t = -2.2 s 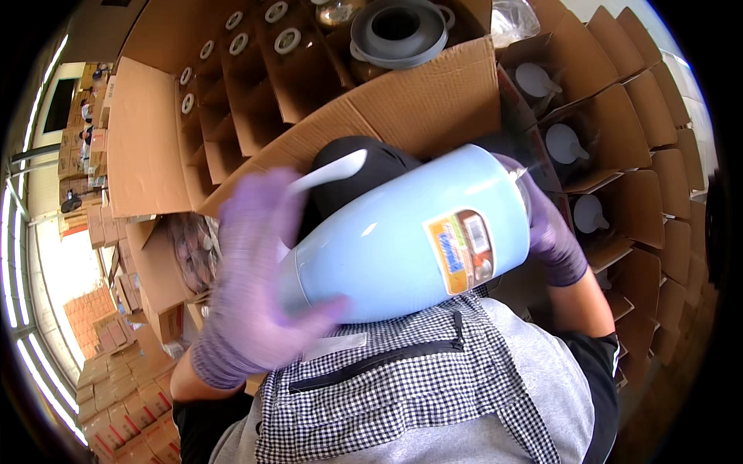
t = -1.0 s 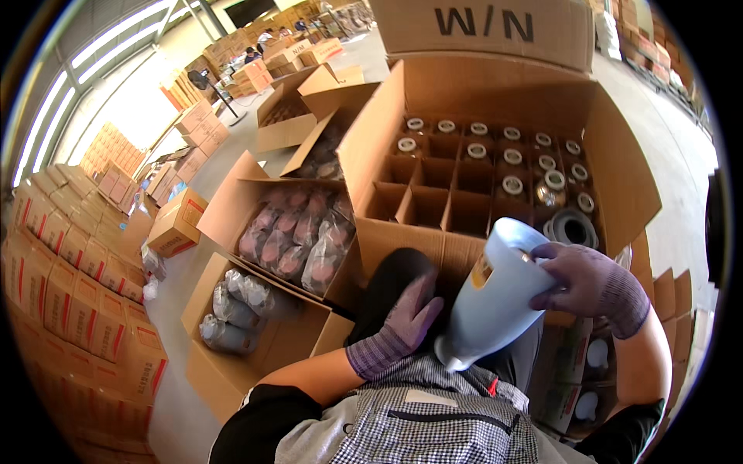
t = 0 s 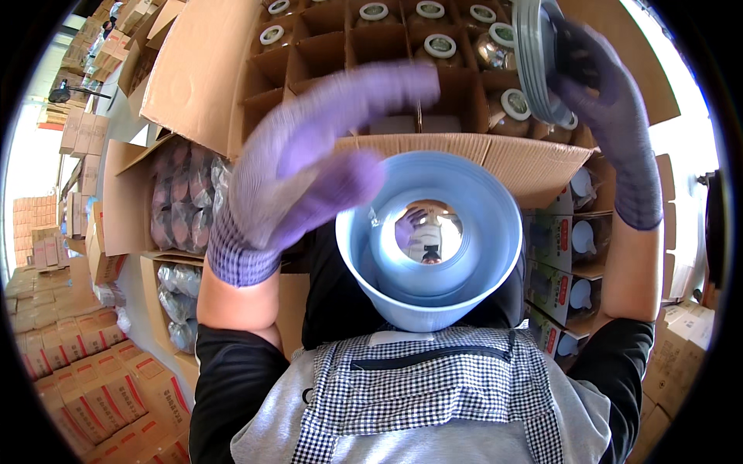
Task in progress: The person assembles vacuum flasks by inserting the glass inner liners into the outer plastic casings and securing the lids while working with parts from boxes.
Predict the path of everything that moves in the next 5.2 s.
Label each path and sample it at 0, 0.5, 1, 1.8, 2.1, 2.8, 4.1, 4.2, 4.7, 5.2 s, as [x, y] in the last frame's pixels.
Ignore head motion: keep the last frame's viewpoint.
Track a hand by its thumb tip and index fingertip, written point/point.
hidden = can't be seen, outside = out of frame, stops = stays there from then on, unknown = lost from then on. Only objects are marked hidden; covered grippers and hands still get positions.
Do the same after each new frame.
light blue flask casing: [427, 249] [427, 249] [460, 306] [453, 292] [468, 279] [432, 295] [480, 277] [471, 277] [469, 298] [468, 307]
grey flask base cap: [540, 58] [434, 192] [427, 197] [398, 165] [447, 162] [407, 172] [414, 164] [399, 176] [386, 203] [388, 207]
left hand: [365, 175]/[417, 91] [397, 310]/[412, 198] [439, 321]/[432, 215] [295, 202]/[385, 124] [503, 327]/[473, 143] [398, 226]/[410, 161] [467, 306]/[435, 194] [458, 301]/[431, 202] [385, 282]/[372, 195] [390, 334]/[391, 235]
right hand: [560, 81]/[552, 34] [569, 143]/[502, 98] [492, 169]/[444, 146] [496, 214]/[473, 163] [471, 136]/[432, 130] [512, 211]/[462, 166] [498, 138]/[449, 137] [495, 150]/[443, 160] [508, 234]/[471, 204] [502, 226]/[469, 198]

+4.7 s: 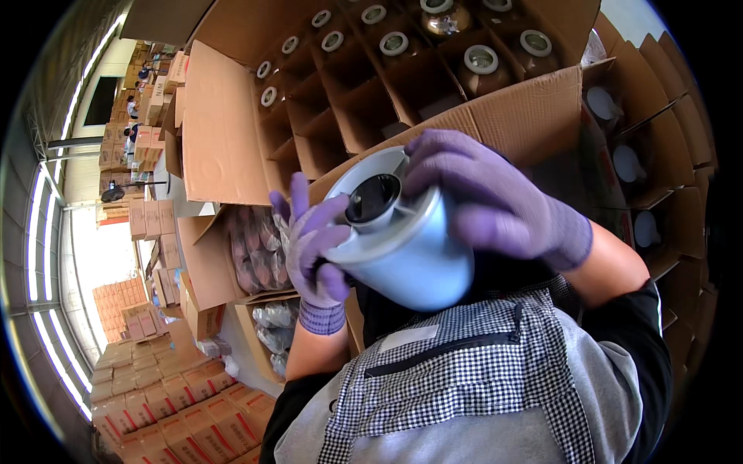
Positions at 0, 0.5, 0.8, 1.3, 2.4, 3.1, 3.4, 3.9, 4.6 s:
light blue flask casing: [418, 264] [369, 279] [405, 236] [402, 237] [337, 268] [361, 257] [402, 220] [341, 234] [472, 251]
grey flask base cap: [377, 203] [324, 227] [343, 181] [350, 181] [316, 227] [341, 231] [394, 166] [337, 194] [545, 222]
left hand: [355, 265]/[346, 203] [372, 306]/[349, 229] [477, 240]/[422, 153] [484, 249]/[412, 157] [379, 269]/[372, 222] [352, 266]/[360, 226] [440, 235]/[394, 159] [374, 260]/[360, 190] [424, 241]/[400, 172]
right hand: [449, 198]/[421, 182] [442, 191]/[417, 177] [400, 104]/[372, 151] [410, 109]/[382, 138] [460, 206]/[428, 193] [453, 215]/[431, 190] [399, 96]/[377, 111] [436, 119]/[413, 130] [564, 227]/[557, 197]

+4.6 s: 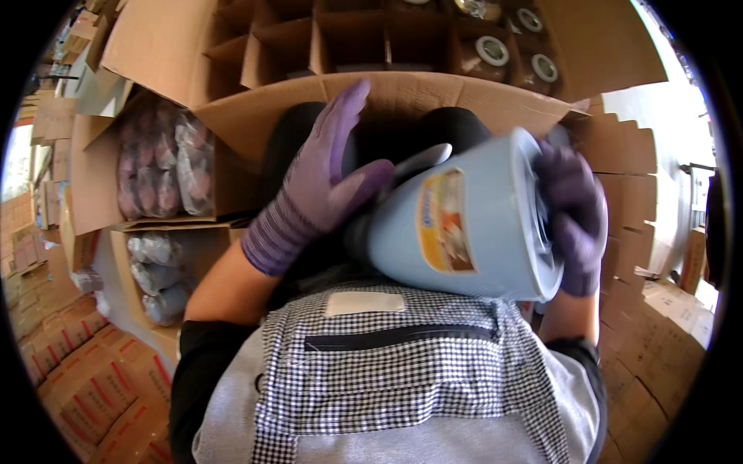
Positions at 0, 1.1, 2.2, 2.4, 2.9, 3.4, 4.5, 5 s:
light blue flask casing: [453, 220] [514, 315] [354, 204] [355, 187] [226, 245] [161, 206] [161, 206] [334, 388]
grey flask base cap: [539, 215] [514, 287] [431, 97] [430, 85] [339, 108] [398, 128] [398, 128] hidden
clear plastic bag: [157, 248] [157, 248] [157, 248] [163, 249] [80, 273] hidden [404, 131] [361, 200]
left hand: [396, 195]/[381, 109] [419, 228]/[401, 152] [166, 221]/[167, 221] [165, 248]/[164, 256] [64, 279]/[53, 263] unknown
right hand: [547, 225]/[544, 196] [512, 304]/[521, 282] [404, 163]/[410, 94] [400, 151]/[412, 85] [323, 176]/[219, 109] outside [455, 276]/[437, 259] [409, 253]/[407, 247]

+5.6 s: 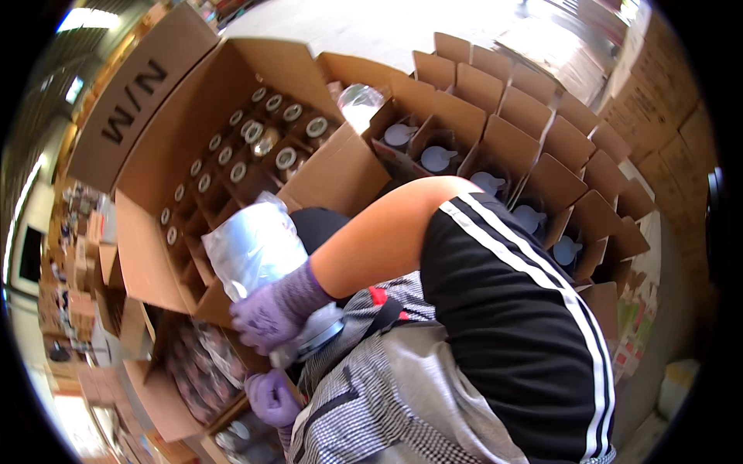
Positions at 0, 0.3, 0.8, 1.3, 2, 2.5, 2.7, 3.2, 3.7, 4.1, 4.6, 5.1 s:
light blue flask casing: [273, 273] [273, 115] [456, 60] [474, 103] hidden hidden hidden hidden hidden hidden hidden hidden
clear plastic bag: [255, 249] [276, 100] [464, 73] hidden hidden hidden hidden hidden hidden hidden hidden hidden
light blue flask casing: hidden hidden hidden hidden [264, 423] [263, 433] [227, 362] [285, 270] [272, 249] [282, 229] [278, 240] [251, 247]
grey flask base cap: hidden hidden hidden hidden hidden hidden hidden [239, 233] [243, 230] [241, 228] [244, 230] [213, 193]
left hand: [283, 379]/[280, 376] [269, 343]/[267, 338] [330, 308]/[329, 298] [312, 302]/[309, 295] [250, 421]/[242, 433] outside [255, 427]/[253, 408] [271, 293]/[261, 273] [260, 269]/[237, 226] [267, 283]/[261, 209] [258, 286]/[251, 208] [213, 201]/[215, 196]
right hand: [273, 341]/[270, 334] [294, 83]/[287, 72] [468, 28]/[464, 22] [483, 108]/[479, 103] [411, 115]/[405, 111] [263, 312]/[236, 306] [215, 331]/[192, 308] [246, 229]/[252, 227] [242, 192]/[236, 203] [242, 184]/[230, 209] [246, 190]/[232, 213] [236, 203]/[204, 184]

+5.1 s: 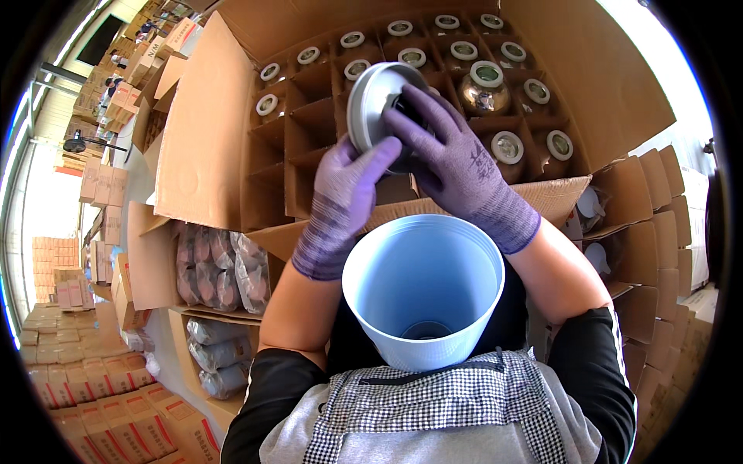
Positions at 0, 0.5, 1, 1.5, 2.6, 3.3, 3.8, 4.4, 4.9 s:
light blue flask casing: [423, 292] [423, 292] [423, 292] [423, 292] [504, 341] [485, 334] [482, 340] [478, 342] [410, 349]
grey flask base cap: [389, 114] [464, 119] [534, 127] [540, 132] stops
silver glass liner: [356, 72] [356, 72] [354, 71] [371, 53] [556, 313] hidden hidden hidden [404, 307]
left hand: [392, 138]/[390, 120] [455, 175]/[458, 118] [370, 75]/[350, 63] [243, 42]/[269, 42] [486, 366]/[495, 254] [441, 353]/[376, 278] [408, 360]/[381, 289] [377, 354]/[360, 299] [348, 307]/[351, 275]
right hand: [416, 157]/[396, 100] [476, 125]/[478, 93] [531, 132]/[540, 103] [463, 130]/[444, 79] [573, 340]/[550, 270] [521, 354]/[522, 317] [524, 359]/[527, 321] [517, 361]/[525, 320] [466, 341]/[457, 321]

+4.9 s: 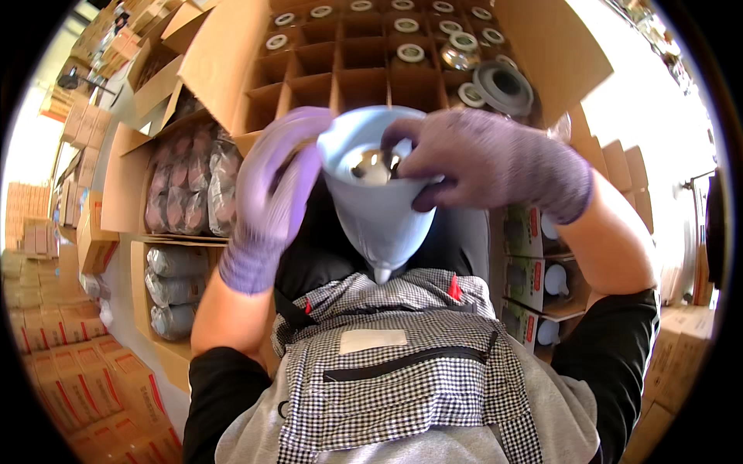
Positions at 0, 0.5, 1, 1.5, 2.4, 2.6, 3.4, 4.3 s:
light blue flask casing: [377, 197] [388, 183] [375, 177] [375, 177] [382, 202] [384, 202] [399, 191] [397, 207]
grey flask base cap: [503, 87] [501, 92] [507, 75] [394, 109] [377, 139] stops
silver glass liner: [374, 166] [385, 190] [376, 169] [378, 166] hidden hidden hidden hidden
left hand: [323, 171]/[330, 147] [369, 189]/[391, 164] [365, 152]/[393, 107] [352, 152]/[373, 73] [374, 164]/[373, 116] [339, 155]/[350, 103] [406, 196]/[403, 127] [393, 185]/[384, 140]
right hand: [428, 203]/[420, 185] [505, 103]/[501, 75] [507, 74]/[503, 54] [451, 113]/[440, 79] [424, 120]/[384, 124] [458, 151]/[399, 124] [447, 145]/[415, 130] [434, 112]/[390, 130]

